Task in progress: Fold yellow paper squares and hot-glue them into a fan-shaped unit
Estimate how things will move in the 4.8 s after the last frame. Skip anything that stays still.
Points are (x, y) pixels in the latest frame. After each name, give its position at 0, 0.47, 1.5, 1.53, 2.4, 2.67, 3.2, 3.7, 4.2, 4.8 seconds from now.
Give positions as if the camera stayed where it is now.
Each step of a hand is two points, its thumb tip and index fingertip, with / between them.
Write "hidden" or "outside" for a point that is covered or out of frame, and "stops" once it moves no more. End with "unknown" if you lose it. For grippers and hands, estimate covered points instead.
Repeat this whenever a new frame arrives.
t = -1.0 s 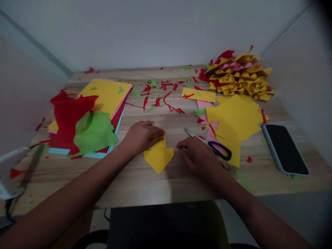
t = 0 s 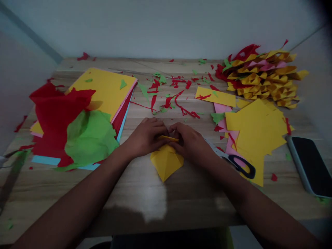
folded yellow paper: (167, 158) (175, 148) (173, 148) (174, 150) (176, 153) (173, 150) (164, 135) (167, 134) (176, 129) (181, 133)
left hand: (171, 141)/(169, 138) (174, 134)/(167, 135) (174, 132)/(166, 136) (174, 133)/(167, 137) (176, 137)/(173, 137) (173, 131)/(170, 134) (158, 119)/(153, 121) (155, 115)/(151, 118) (168, 129)/(161, 125) (174, 135)/(166, 137)
right hand: (170, 142)/(169, 133) (174, 135)/(177, 138) (176, 133)/(176, 138) (176, 134)/(176, 139) (176, 134)/(176, 139) (176, 135)/(177, 139) (180, 130)/(181, 134) (172, 135)/(175, 117) (183, 128)/(190, 122) (188, 124)/(195, 122)

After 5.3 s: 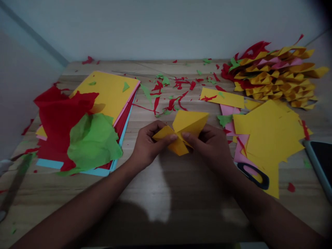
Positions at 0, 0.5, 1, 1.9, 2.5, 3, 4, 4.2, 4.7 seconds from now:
folded yellow paper: (182, 131) (180, 132) (178, 137) (180, 127) (179, 137) (176, 128) (173, 117) (175, 121) (170, 120)
left hand: (178, 138)/(168, 137) (180, 146)/(173, 133) (179, 149)/(178, 147) (178, 134)/(170, 134) (184, 141)/(178, 133) (170, 127)/(155, 131) (176, 132)/(174, 134) (173, 130)/(174, 142) (176, 134)/(177, 138)
right hand: (182, 134)/(184, 137) (178, 141)/(180, 140) (178, 143)/(182, 141) (178, 138)/(182, 131) (184, 134)/(187, 130) (189, 125)/(189, 125) (183, 133)/(195, 131) (185, 133)/(197, 133) (180, 137)/(175, 135)

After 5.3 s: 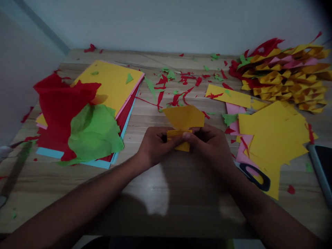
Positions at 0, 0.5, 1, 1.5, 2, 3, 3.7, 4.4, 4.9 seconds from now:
folded yellow paper: (182, 127) (181, 121) (182, 122) (179, 115) (177, 120) (177, 118) (178, 138) (178, 149) (184, 137)
left hand: (187, 136)/(183, 142) (186, 135)/(184, 138) (183, 130)/(183, 137) (182, 129)/(177, 131) (182, 130)/(175, 118) (171, 121)/(168, 115) (172, 123)/(175, 119) (180, 131)/(175, 123) (184, 145)/(181, 124)
right hand: (181, 135)/(189, 139) (183, 131)/(188, 136) (176, 138)/(188, 135) (176, 137)/(185, 146) (179, 138)/(186, 153) (179, 136)/(189, 142) (194, 126)/(189, 124) (185, 132)/(187, 133) (197, 121)/(202, 124)

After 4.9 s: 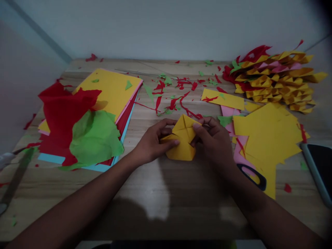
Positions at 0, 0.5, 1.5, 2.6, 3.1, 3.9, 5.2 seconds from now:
folded yellow paper: (182, 139) (172, 138) (182, 189) (182, 222) (183, 182) stops
left hand: (182, 146)/(179, 127) (174, 136)/(175, 126) (174, 207)/(174, 196) outside/(156, 189) (187, 214)/(188, 200) (185, 207)/(186, 193) (182, 208)/(187, 199)
right hand: (193, 123)/(199, 127) (190, 133)/(191, 125) (199, 188)/(196, 177) (206, 233)/outside (196, 193)/(194, 179) (198, 198)/(192, 197) (204, 207)/(195, 198)

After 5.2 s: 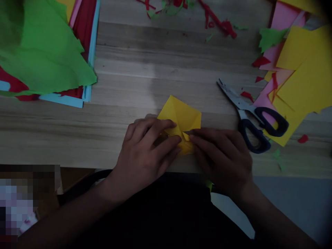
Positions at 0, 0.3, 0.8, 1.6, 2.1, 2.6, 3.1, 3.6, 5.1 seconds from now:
left hand: (173, 149)/(179, 141) (175, 147)/(186, 133) (175, 147)/(186, 133) (173, 145)/(181, 133) (178, 146)/(181, 135) unknown
right hand: (198, 149)/(189, 140) (195, 136)/(191, 134) (196, 133)/(193, 133) (198, 138)/(191, 137) (197, 138)/(194, 129) (211, 193)/(208, 201) (99, 205)/(86, 213) (148, 183)/(140, 190) (206, 142)/(202, 140)

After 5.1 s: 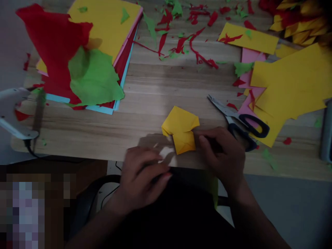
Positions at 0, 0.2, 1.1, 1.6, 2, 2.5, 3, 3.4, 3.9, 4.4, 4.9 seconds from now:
folded yellow paper: (181, 129) (187, 128) (185, 127) (189, 123) (197, 136) (194, 146) (187, 137) (188, 140) (184, 141) (185, 144) (185, 147)
left hand: (164, 172)/(163, 169) (186, 155)/(187, 151) (173, 143)/(173, 134) (174, 127)/(181, 105) (175, 123)/(180, 102) (174, 162)/(173, 151) (170, 135)/(171, 126) (169, 135)/(171, 129) (171, 137)/(169, 140) (169, 147)/(173, 143) (167, 149)/(174, 144)
right hand: (202, 140)/(198, 138) (196, 155)/(190, 151) (197, 143)/(197, 139) (198, 117)/(203, 93) (192, 120)/(189, 117) (196, 132)/(192, 130) (192, 132)/(193, 130) (183, 132)/(190, 130) (191, 138)/(185, 140) (196, 141)/(185, 141) (197, 143)/(186, 143)

